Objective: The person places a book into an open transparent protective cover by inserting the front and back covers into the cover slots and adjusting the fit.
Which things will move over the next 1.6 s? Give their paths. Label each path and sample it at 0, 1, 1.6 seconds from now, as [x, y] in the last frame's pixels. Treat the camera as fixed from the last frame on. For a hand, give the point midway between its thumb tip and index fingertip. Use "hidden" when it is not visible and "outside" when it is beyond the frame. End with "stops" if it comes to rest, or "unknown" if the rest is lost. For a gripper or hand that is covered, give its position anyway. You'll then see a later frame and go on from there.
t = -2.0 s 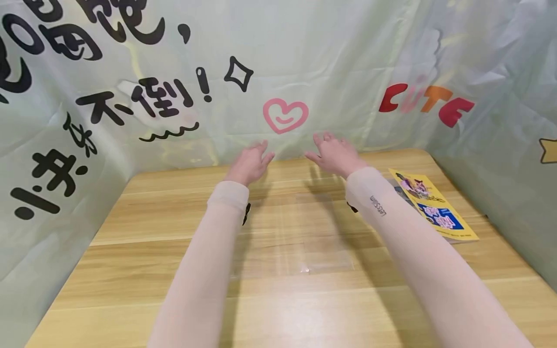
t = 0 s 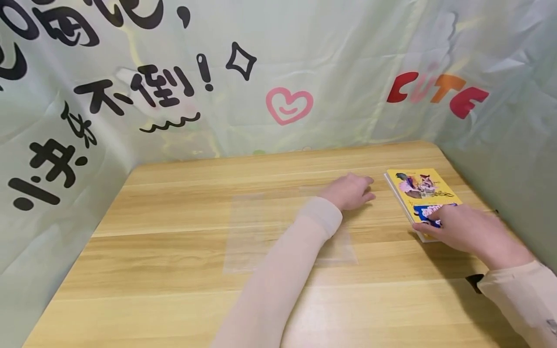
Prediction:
left hand: [381, 190] [396, 201] [393, 200]
right hand: [430, 229] [432, 243] [432, 244]

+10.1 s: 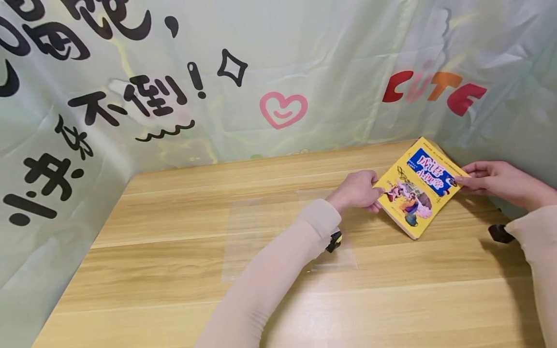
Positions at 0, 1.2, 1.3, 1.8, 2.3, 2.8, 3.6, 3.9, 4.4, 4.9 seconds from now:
yellow paperback book: [419, 187] [413, 188] [410, 189] [399, 189] [382, 191] [363, 195] [340, 206] [331, 211] [321, 216] [317, 225]
left hand: [388, 192] [383, 209] [380, 210] [367, 217] [350, 223] [332, 233] [314, 250] [306, 255] [298, 262] [295, 270]
right hand: [466, 179] [455, 165] [452, 163] [438, 155] [418, 153] [394, 155] [366, 165] [355, 171] [342, 176] [335, 186]

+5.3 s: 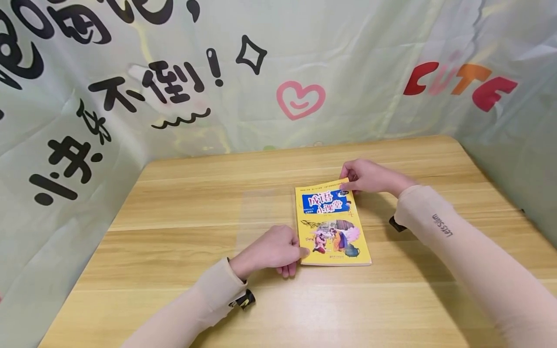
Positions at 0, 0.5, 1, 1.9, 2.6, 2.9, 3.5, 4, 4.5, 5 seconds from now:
yellow paperback book: [331, 221] [330, 222] [330, 222] [331, 223] [333, 223] [339, 221] [351, 220] stops
transparent plastic book cover: [291, 220] [291, 220] [291, 220] [290, 222] [294, 222] [301, 222] [312, 220] stops
left hand: [308, 262] [307, 264] [308, 264] [308, 273] [312, 272] [319, 272] [332, 270] stops
right hand: [346, 186] [345, 187] [345, 188] [346, 190] [349, 189] [355, 189] [365, 188] [364, 187] [362, 184] [361, 181]

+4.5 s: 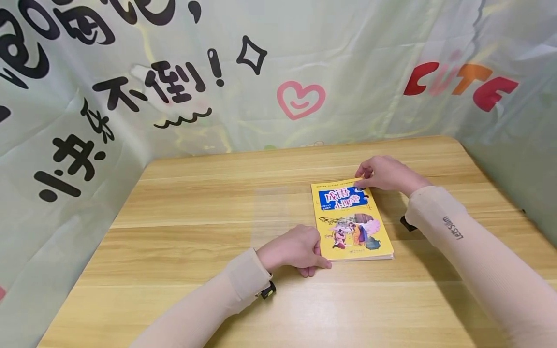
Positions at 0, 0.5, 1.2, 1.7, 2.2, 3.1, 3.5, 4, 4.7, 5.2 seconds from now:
transparent plastic book cover: [310, 219] [310, 219] [310, 219] [310, 219] [310, 219] [310, 219] [310, 219] [307, 223] [299, 224] [294, 224]
left hand: [329, 269] [329, 269] [329, 268] [312, 220] [300, 215] [291, 220] [289, 219] [288, 220] [291, 214] [289, 218]
right hand: [361, 184] [361, 181] [370, 184] [372, 183] [365, 181] [340, 171] [327, 174] [316, 177] [307, 182] [302, 187]

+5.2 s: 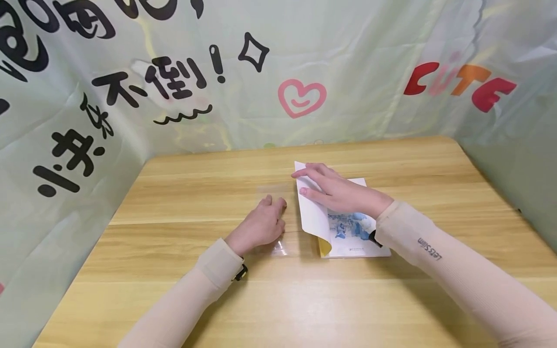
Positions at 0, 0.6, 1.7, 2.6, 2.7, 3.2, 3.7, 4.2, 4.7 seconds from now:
yellow paperback book: [342, 217] [341, 215] [341, 216] [339, 217] [339, 217] [340, 217] [336, 217] [334, 218] [331, 218]
transparent plastic book cover: [294, 221] [291, 221] [290, 221] [289, 221] [289, 221] [289, 221] [285, 220] [281, 221] [278, 221]
right hand: [302, 185] [300, 189] [301, 195] [305, 200] [305, 201] [304, 207] [299, 208] [293, 207] [292, 201]

